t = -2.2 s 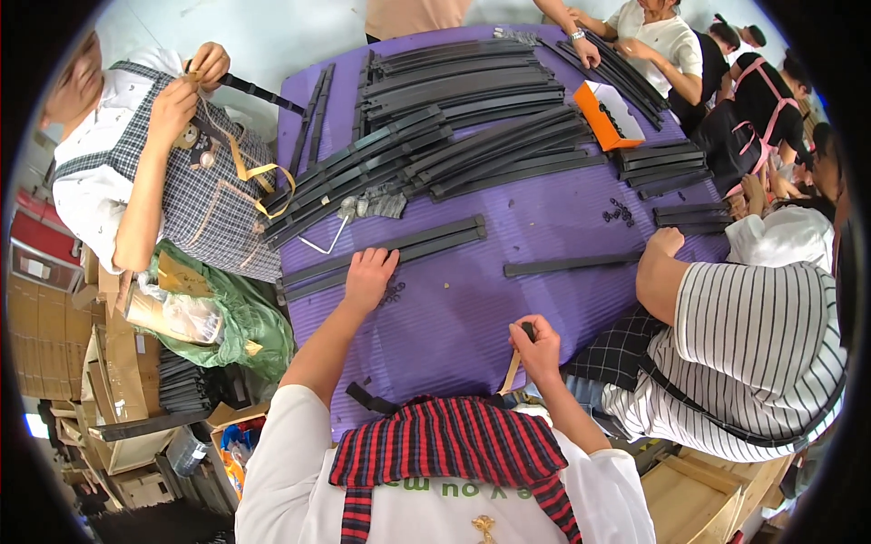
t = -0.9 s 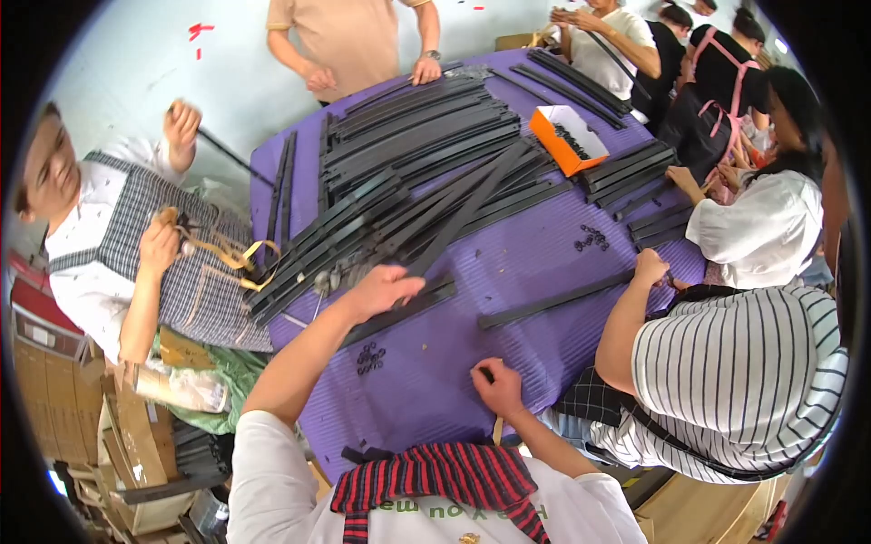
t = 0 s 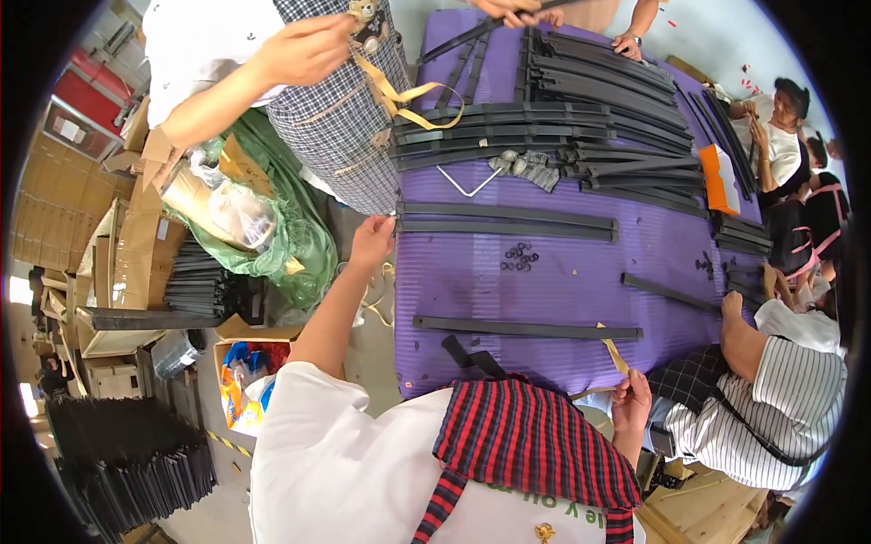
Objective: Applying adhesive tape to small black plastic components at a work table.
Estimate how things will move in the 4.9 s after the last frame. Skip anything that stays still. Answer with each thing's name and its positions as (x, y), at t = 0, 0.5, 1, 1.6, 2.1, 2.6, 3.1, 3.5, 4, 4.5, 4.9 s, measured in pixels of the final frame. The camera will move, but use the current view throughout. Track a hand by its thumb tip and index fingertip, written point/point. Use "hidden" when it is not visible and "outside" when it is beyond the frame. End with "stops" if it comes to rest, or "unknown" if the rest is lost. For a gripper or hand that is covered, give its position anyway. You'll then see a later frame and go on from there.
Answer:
long black plastic strip: (528, 329) (528, 329) (528, 329) (528, 329) (521, 317) (495, 293) (479, 292) (484, 302) (484, 302) (484, 302) (503, 301)
black adhesive tape with yellow backing: (618, 359) (613, 357) (613, 354) (606, 353) (619, 361) (655, 413) (641, 375) (619, 346) (597, 336) (616, 330) (612, 322)
left hand: (394, 221)/(393, 223) (394, 221)/(391, 216) (506, 231)/(509, 218) (602, 269)/(610, 257) (528, 327)/(533, 311) (503, 302)/(505, 290) (483, 303)/(486, 292) (517, 269)/(515, 263) (531, 256)/(527, 251) (571, 287)/(567, 284) (571, 295)/(568, 290)
right hand: (633, 371)/(631, 372) (623, 374)/(621, 374) (623, 373)/(619, 372) (610, 379)/(605, 377) (630, 379)/(627, 377) (668, 431)/(667, 427) (635, 387)/(635, 382) (588, 351)/(588, 341) (582, 359)/(579, 353) (605, 348)/(603, 344) (603, 336)/(597, 336)

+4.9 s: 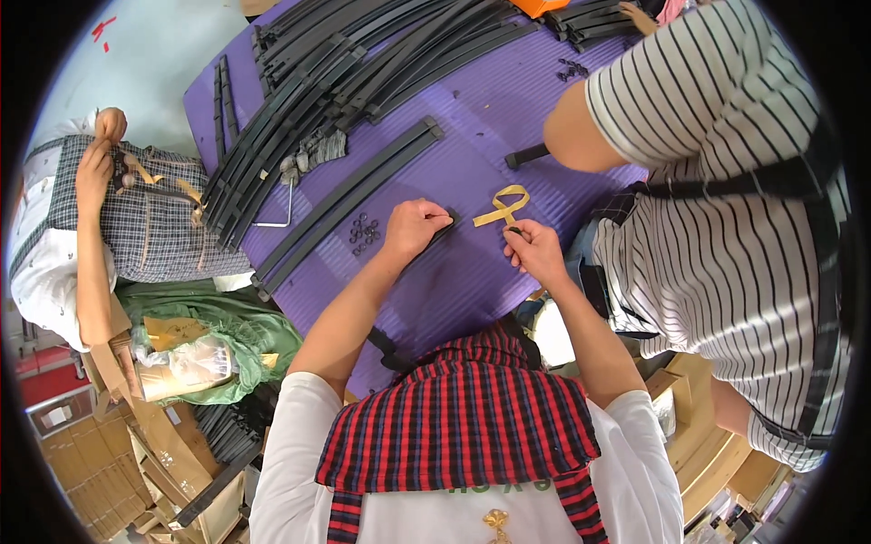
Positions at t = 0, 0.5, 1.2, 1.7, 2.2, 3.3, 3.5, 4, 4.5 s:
long black plastic strip: (406, 268) (376, 289) (376, 293) (375, 290) (370, 292) (366, 290) stops
left hand: (446, 221)/(442, 217) (455, 232)/(450, 215) (454, 242)/(441, 212) (399, 277)/(392, 255) (407, 268)/(397, 246) (444, 231)/(434, 222) stops

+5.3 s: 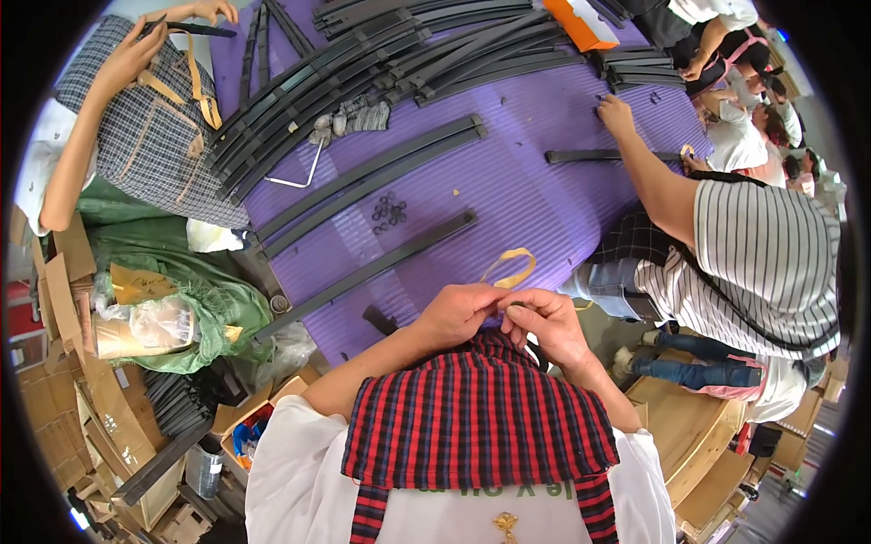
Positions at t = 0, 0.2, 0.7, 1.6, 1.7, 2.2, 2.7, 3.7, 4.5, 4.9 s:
black adhesive tape with yellow backing: (509, 275) (516, 323) (551, 333) (550, 282) (548, 287) (545, 301) (541, 302) (535, 302) stops
left hand: (493, 307)/(517, 287) (498, 325)/(515, 314) (527, 324)/(529, 318) (466, 248)/(458, 223) (457, 227)/(452, 207) (455, 218)/(451, 208) (447, 215)/(445, 209) (460, 236)/(457, 227) (440, 244)/(437, 236) (435, 244)/(426, 238)
right hand: (512, 310)/(501, 306) (522, 336)/(512, 315) (522, 343)/(532, 296) (543, 301)/(538, 314) (549, 300)/(542, 313) (544, 310)/(533, 320) (540, 313)/(528, 322) (533, 313)/(523, 322) (528, 318)/(520, 327) (528, 320)/(520, 327)

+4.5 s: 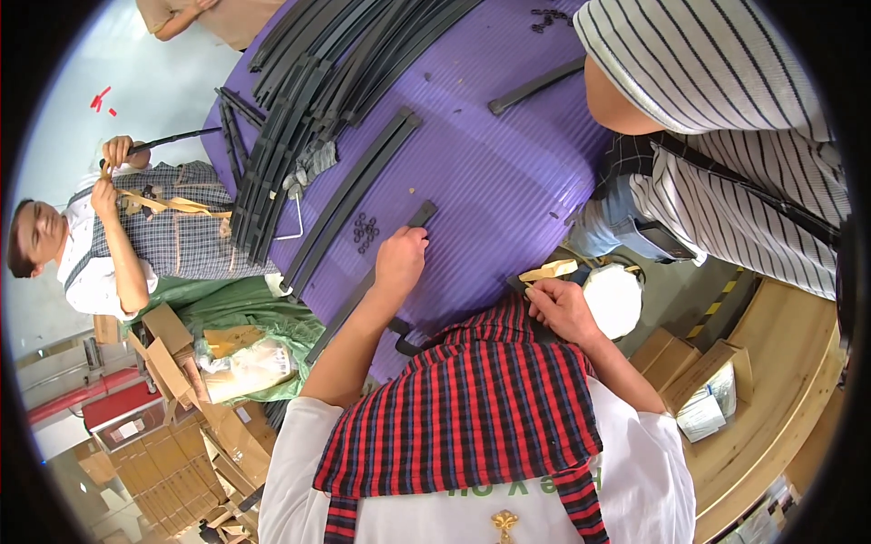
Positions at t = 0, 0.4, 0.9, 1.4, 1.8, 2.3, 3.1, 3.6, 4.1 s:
left hand: (425, 242)/(422, 235) (424, 243)/(415, 240) (424, 217)/(417, 210) (430, 217)/(424, 211) stops

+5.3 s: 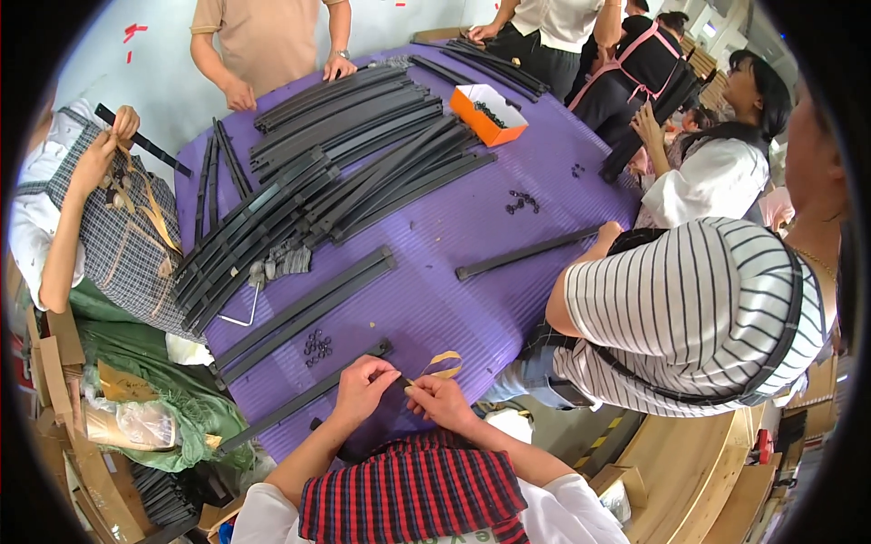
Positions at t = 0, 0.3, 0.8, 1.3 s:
black adhesive tape with yellow backing: (427, 371) (429, 367) (414, 375) (401, 356)
left hand: (395, 374)/(390, 372) (397, 371)/(392, 369) (395, 381)/(390, 379) (378, 335)/(371, 334)
right hand: (408, 389)/(407, 395) (407, 386)/(405, 386) (406, 396)/(405, 401) (403, 371)/(407, 384)

